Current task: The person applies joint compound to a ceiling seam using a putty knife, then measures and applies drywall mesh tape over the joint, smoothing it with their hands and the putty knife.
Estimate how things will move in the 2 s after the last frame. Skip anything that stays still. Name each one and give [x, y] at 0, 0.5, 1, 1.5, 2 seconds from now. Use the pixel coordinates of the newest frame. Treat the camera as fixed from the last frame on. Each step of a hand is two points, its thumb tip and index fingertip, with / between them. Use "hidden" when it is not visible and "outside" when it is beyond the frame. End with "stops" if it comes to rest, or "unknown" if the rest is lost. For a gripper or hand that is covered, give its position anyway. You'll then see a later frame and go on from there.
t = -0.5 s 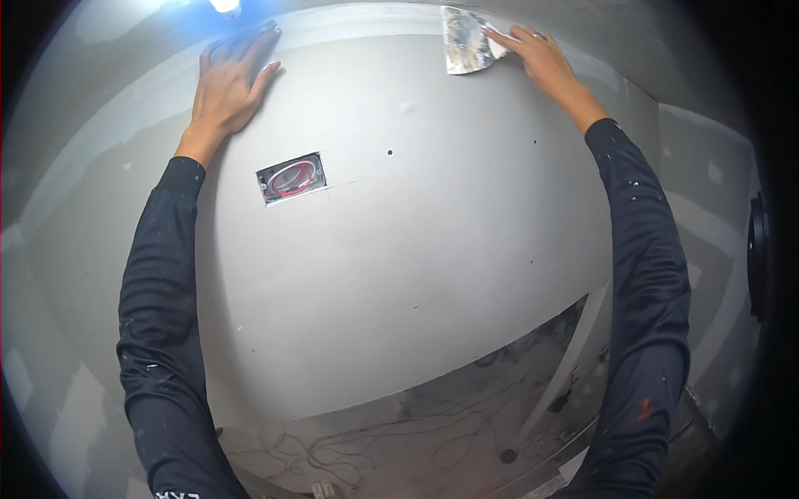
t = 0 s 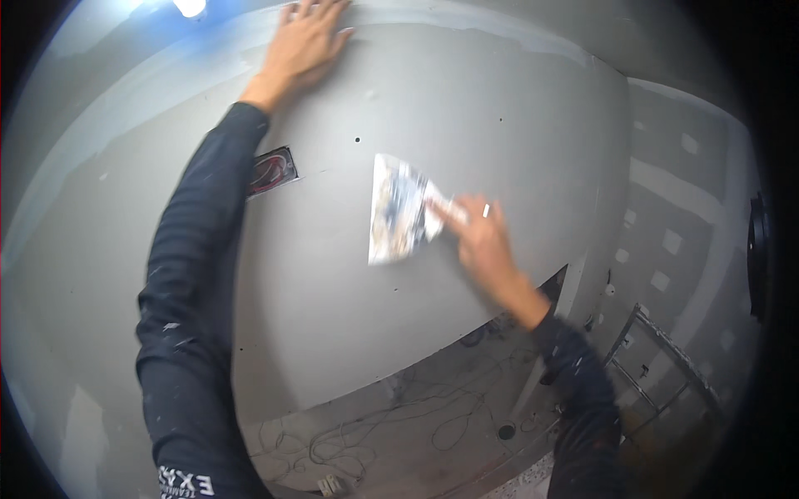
wide putty knife smeared with compound: [409, 210] [467, 281] [438, 51] [389, 27] [452, 32]
left hand: [355, 31]/[343, 1] [384, 25]/outside [334, 25]/outside [293, 24]/[305, 0] [313, 25]/outside
right hand: [479, 229]/[441, 198] [506, 301]/[491, 276] [496, 61]/[454, 40] [452, 22]/[400, 8] [506, 41]/[467, 20]

